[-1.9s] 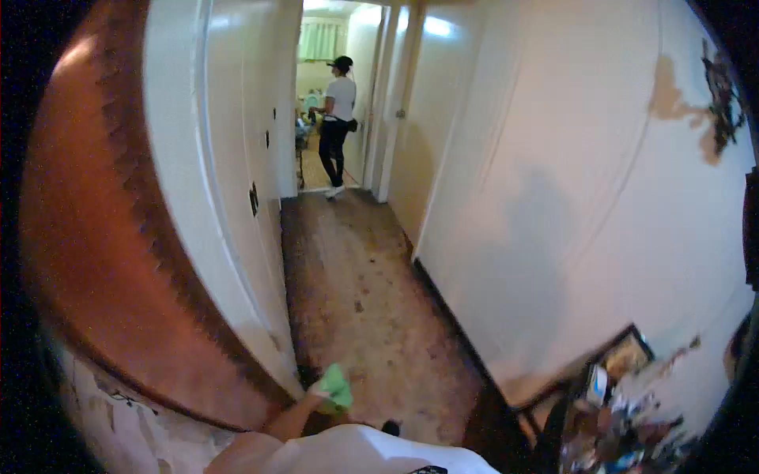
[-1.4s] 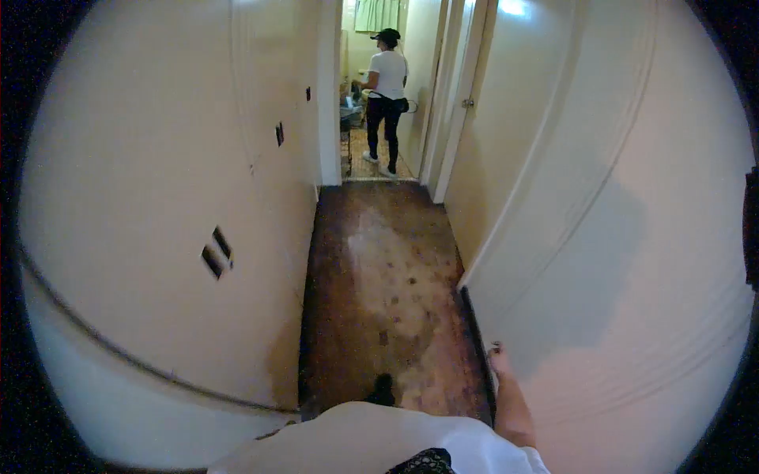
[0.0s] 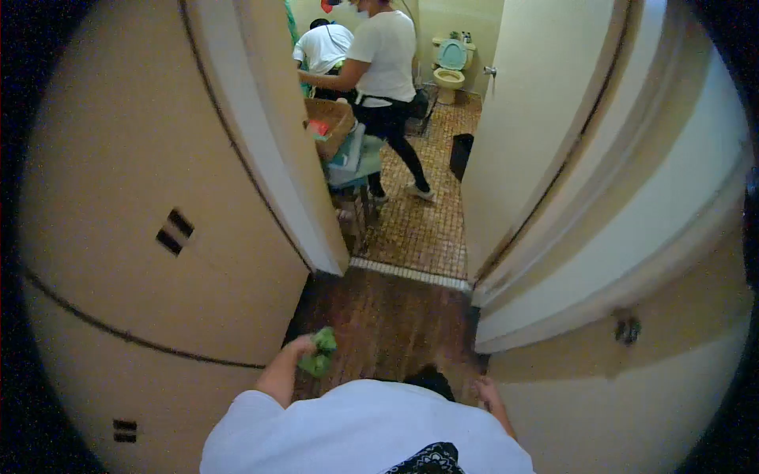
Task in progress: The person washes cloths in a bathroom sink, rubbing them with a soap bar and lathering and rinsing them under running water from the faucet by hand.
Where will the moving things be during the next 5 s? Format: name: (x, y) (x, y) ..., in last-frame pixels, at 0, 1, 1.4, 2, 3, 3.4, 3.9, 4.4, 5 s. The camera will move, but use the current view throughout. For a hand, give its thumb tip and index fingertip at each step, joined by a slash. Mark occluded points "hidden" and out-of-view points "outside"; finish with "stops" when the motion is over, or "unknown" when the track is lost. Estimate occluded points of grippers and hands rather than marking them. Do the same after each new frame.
green cleaning cloth bundle: (318, 352) (426, 88) (423, 76) (376, 67) (326, 70) (333, 82) (344, 113) (353, 128) (356, 122)
left hand: (319, 350)/(320, 344) (427, 78)/(419, 75) (402, 11)/(394, 5) (382, 2)/outside (348, 45)/(345, 50) (379, 75)/(379, 75) (350, 60)/(350, 59) (296, 73)/(291, 61) (302, 70)/(297, 62)
right hand: (476, 379)/(477, 374) (431, 93)/(423, 98) (425, 73)/(421, 74) (377, 64)/(375, 66) (320, 70)/(314, 73) (333, 79)/(328, 84) (342, 111)/(344, 114) (354, 128)/(351, 129) (354, 121)/(351, 121)

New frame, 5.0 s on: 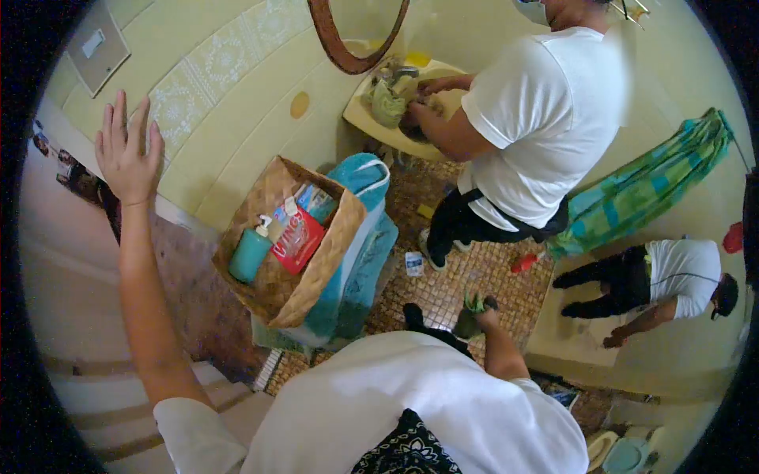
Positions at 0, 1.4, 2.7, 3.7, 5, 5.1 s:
green cleaning cloth bundle: (472, 316) (474, 337) (472, 331) (480, 338) (489, 354) (489, 353)
right hand: (473, 312)/(482, 307) (475, 338)/(480, 334) (470, 336)/(478, 329) (479, 342)/(486, 336) (487, 358)/(495, 349) (487, 357)/(495, 349)

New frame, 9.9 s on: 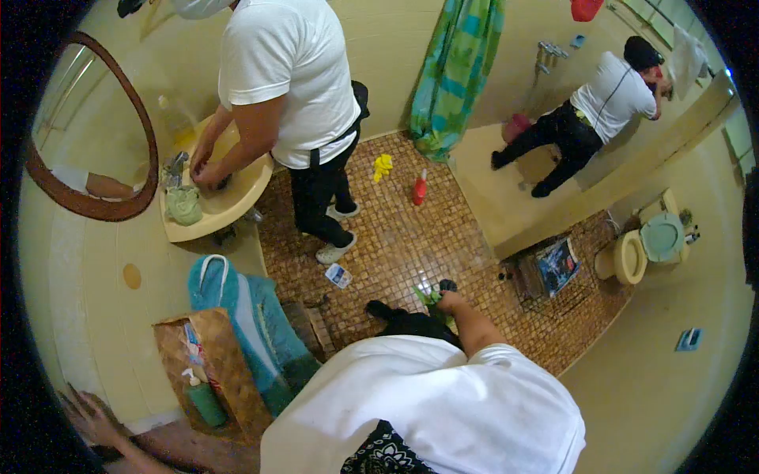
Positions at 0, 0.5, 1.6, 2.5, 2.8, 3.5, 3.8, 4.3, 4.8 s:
green cleaning cloth bundle: (432, 302) (433, 300) (489, 240) (497, 240) (503, 237) (482, 254) (451, 306) (439, 292) (442, 296)
right hand: (436, 305)/(439, 292) (435, 306)/(439, 295) (496, 238)/(506, 227) (508, 235)/(516, 223) (516, 229)/(523, 217) (493, 250)/(501, 246) (458, 299)/(468, 291) (446, 289)/(454, 277) (445, 292)/(453, 281)

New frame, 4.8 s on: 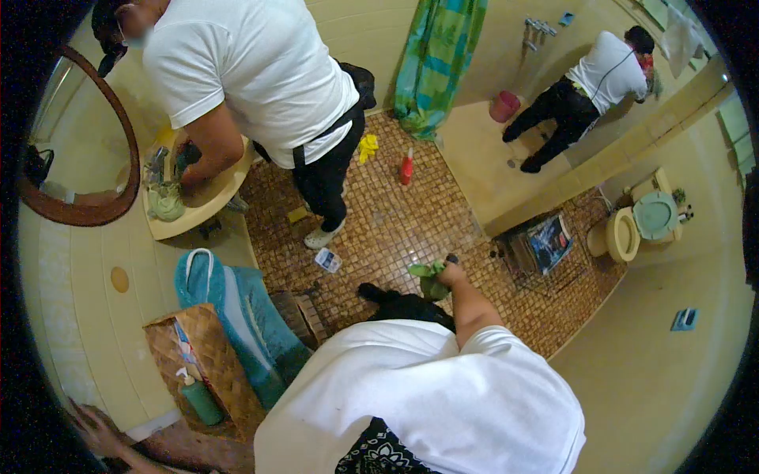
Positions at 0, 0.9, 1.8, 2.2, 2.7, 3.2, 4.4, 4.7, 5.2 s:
right hand: (435, 275)/(442, 264) (427, 276)/(436, 267) (427, 280)/(434, 269) stops

